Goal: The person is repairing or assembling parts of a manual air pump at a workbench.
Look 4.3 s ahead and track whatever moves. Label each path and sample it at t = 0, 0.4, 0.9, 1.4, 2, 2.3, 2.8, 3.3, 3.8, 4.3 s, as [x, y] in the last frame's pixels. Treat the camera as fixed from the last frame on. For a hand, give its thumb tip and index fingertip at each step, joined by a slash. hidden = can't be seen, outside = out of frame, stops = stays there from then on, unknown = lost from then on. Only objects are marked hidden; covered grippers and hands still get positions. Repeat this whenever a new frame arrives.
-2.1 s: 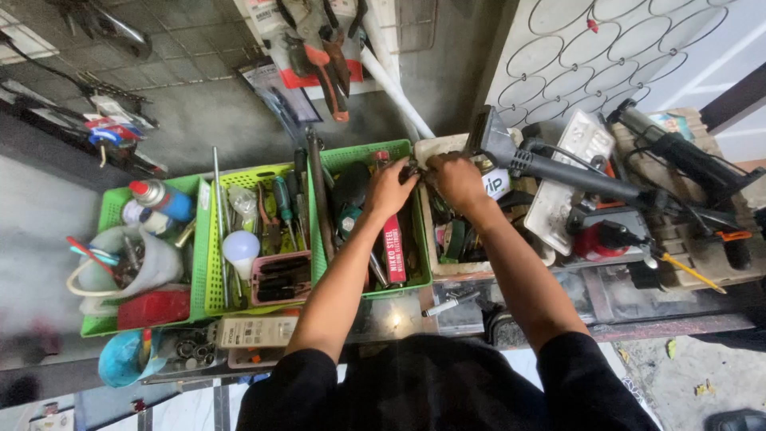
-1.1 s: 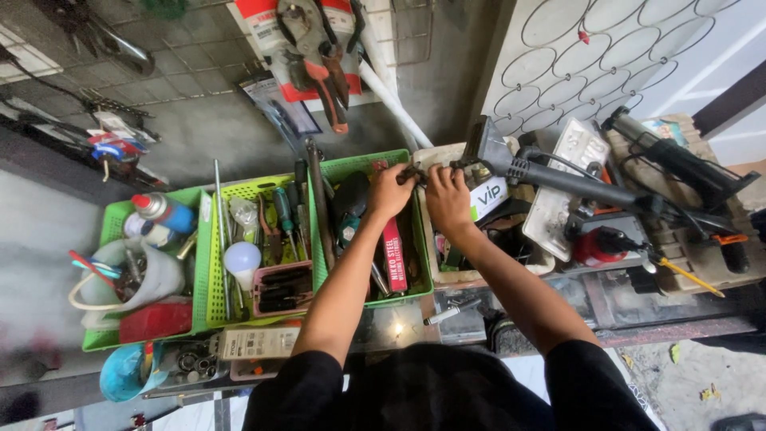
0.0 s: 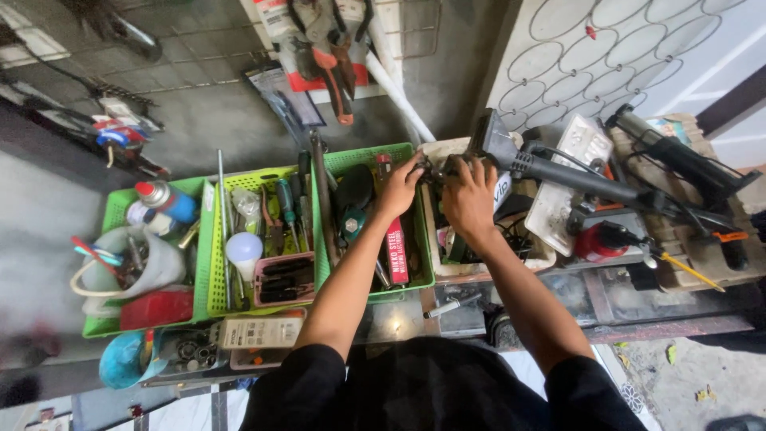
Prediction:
rusty ribbed steel bar: hidden [464, 180] [437, 200] [361, 253] [346, 283] [351, 294] [355, 300] [368, 293] stops
metal can with VIP label: [500, 188] [494, 191] [486, 195] [479, 198] stops
left hand: [422, 169]/[421, 149] [432, 169]/[427, 147] [416, 222]/[417, 210] [347, 271]/[352, 258] [331, 286]/[331, 271] [332, 306]/[334, 290] [325, 295]/[338, 296] [343, 287]/[347, 279] [361, 246]/[351, 225] [368, 243]/[362, 223]
right hand: [447, 187]/[447, 175] [475, 173]/[477, 165] [451, 180]/[449, 174] [381, 240]/[380, 238] [381, 288]/[379, 283] [383, 289]/[384, 284] [383, 295]/[381, 286] [396, 266]/[389, 261] [397, 291]/[394, 282] [400, 288]/[396, 280]

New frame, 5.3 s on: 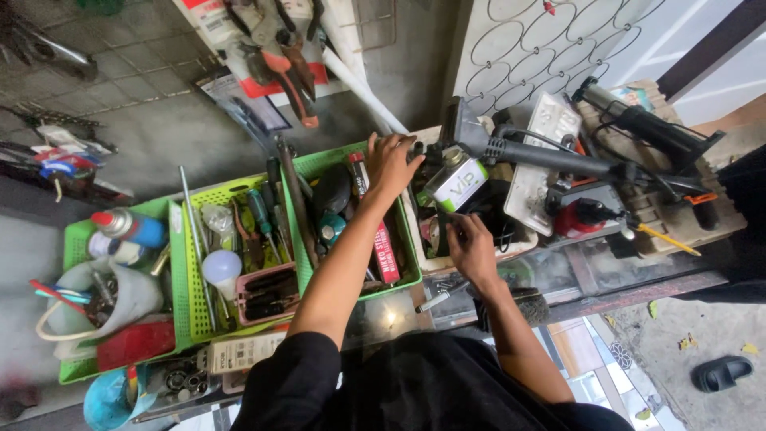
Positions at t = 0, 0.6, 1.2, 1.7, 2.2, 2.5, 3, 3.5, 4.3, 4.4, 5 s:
metal can with VIP label: [456, 182] [456, 182] [456, 182] [456, 182] [456, 182] [456, 182] [456, 182] [456, 182] [458, 172] [453, 171] [443, 211]
gray-green metal pipe: [416, 151] [412, 157] [387, 214] [395, 224] hidden hidden hidden hidden hidden hidden hidden
left hand: [423, 156]/[413, 136] [406, 133]/[401, 135] [386, 201]/[379, 191] [389, 208]/[378, 193] [410, 226]/[407, 213] [442, 233]/[441, 219] [491, 214]/[485, 196] [489, 199]/[484, 184] [464, 200]/[448, 167] [462, 200]/[441, 165] [444, 234]/[441, 211]
right hand: [450, 226]/[450, 215] [446, 225]/[449, 213] [386, 244]/[393, 221] [396, 255]/[394, 235] [408, 266]/[406, 252] [452, 255]/[454, 240] [511, 229]/[523, 204] [525, 208]/[537, 180] [520, 205]/[543, 169] [520, 207]/[544, 172] [482, 234]/[502, 182]

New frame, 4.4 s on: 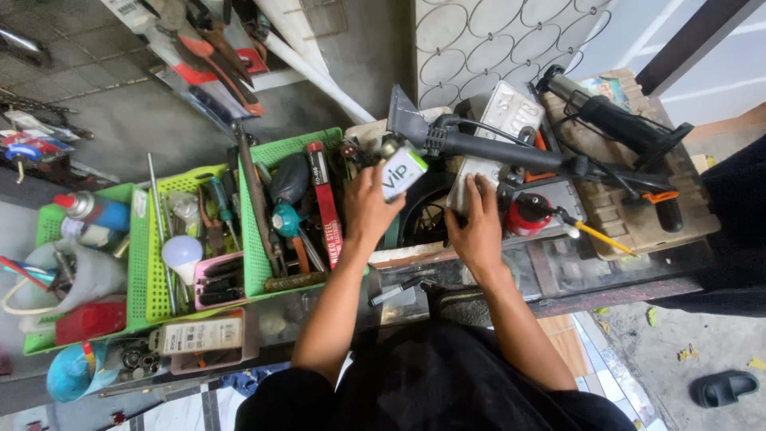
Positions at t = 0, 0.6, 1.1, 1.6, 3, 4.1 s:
metal can with VIP label: [399, 170] [378, 211] [336, 264] [266, 336] [262, 336] [272, 316]
left hand: [403, 200]/[381, 164] [377, 234]/[367, 212] [323, 289]/[286, 259] [260, 359]/[224, 342] [279, 365]/[230, 355] [342, 296]/[323, 268]
right hand: [449, 210]/[470, 175] [398, 237]/[418, 185] [352, 289]/[353, 237] [284, 357]/[281, 312] [267, 354]/[278, 319] [343, 297]/[345, 270]

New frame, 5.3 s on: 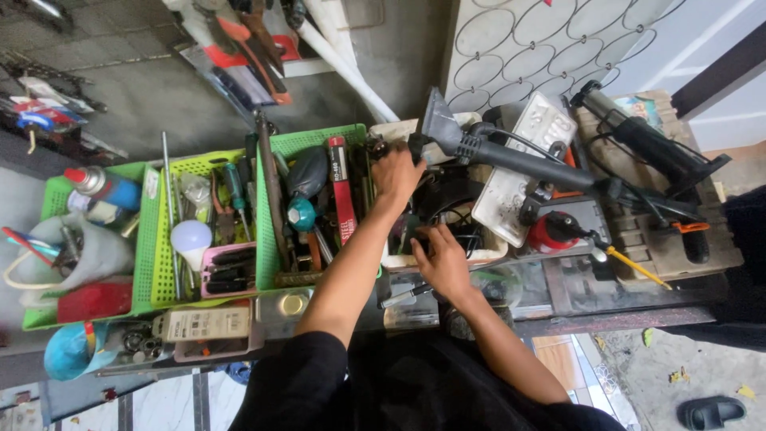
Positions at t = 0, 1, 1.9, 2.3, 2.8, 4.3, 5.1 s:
silver metal tool with rod and handle: [415, 146] [401, 178] [451, 207] [429, 204] [357, 242] [320, 221] [330, 198]
left hand: [426, 159]/[405, 160] [390, 184]/[388, 174] [401, 199]/[391, 185] [406, 221]/[407, 201] [358, 247]/[356, 236] [319, 234]/[309, 212] [320, 210]/[308, 192]
right hand: [413, 242]/[419, 231] [417, 211]/[424, 194] [485, 217]/[478, 217] [454, 218]/[452, 209] [378, 264]/[386, 215] [327, 244]/[327, 211] [348, 206]/[339, 182]

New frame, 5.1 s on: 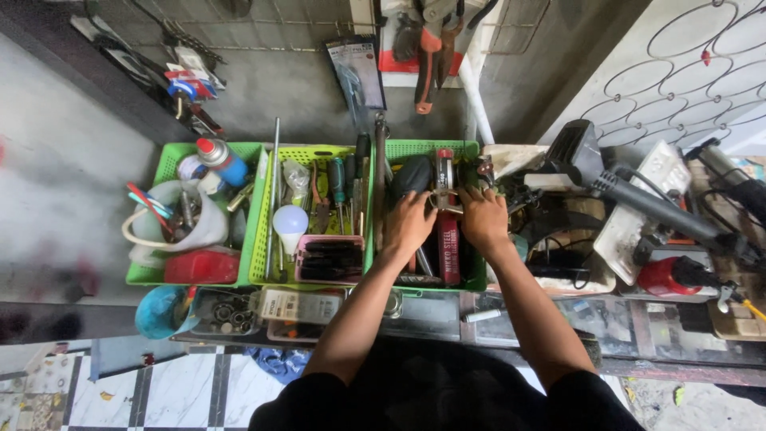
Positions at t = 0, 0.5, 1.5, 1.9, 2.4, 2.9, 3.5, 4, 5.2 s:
curved black plastic cover: [563, 223] [563, 223] [563, 223] [563, 223] [570, 213] [575, 203] [541, 228] [568, 223] [558, 236]
left hand: [434, 210]/[423, 191] [436, 214]/[423, 195] [522, 259]/[511, 240] [560, 239]/[550, 215] [567, 226]/[561, 221] [569, 225]/[574, 214] [539, 239]/[540, 237] [522, 244]/[528, 231] [486, 261]/[489, 247]
right hand: [463, 211]/[460, 186] [459, 214]/[466, 189] [564, 273]/[575, 259] [573, 279]/[580, 262] [595, 263]/[601, 245] [594, 250]/[600, 234] [577, 246]/[590, 219] [584, 242]/[577, 244] [577, 257]/[572, 252]

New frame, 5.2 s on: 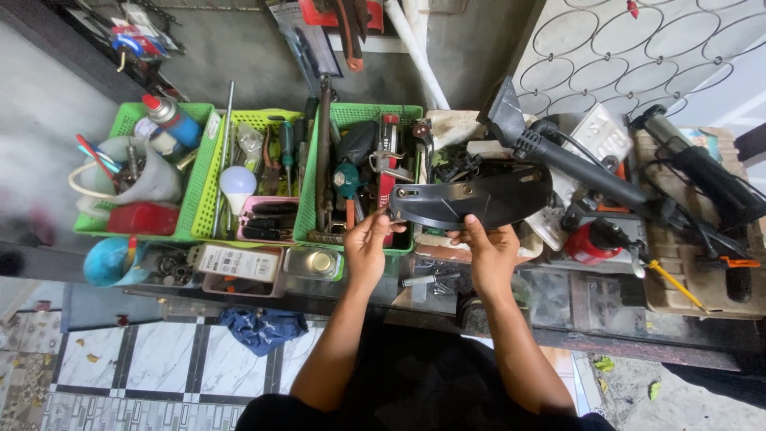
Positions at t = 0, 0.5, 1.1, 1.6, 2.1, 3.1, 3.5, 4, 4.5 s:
curved black plastic cover: [470, 201] [420, 221] [408, 226] [414, 230] [370, 191] [350, 169] [372, 164] [368, 145] [371, 145]
left hand: [384, 218]/[392, 206] [434, 249]/[432, 230] [406, 241]/[414, 231] [359, 223]/[367, 213] [329, 219]/[329, 210] [336, 221]/[336, 216] [357, 202]/[351, 196] [364, 190]/[363, 182] [364, 193]/[357, 179]
right hand: [471, 216]/[470, 213] [457, 230]/[452, 209] [440, 236]/[451, 212] [458, 241]/[455, 228] [393, 206]/[385, 198] [372, 158]/[374, 149] [383, 163]/[404, 146] [357, 179]/[372, 148] [370, 194]/[382, 165]

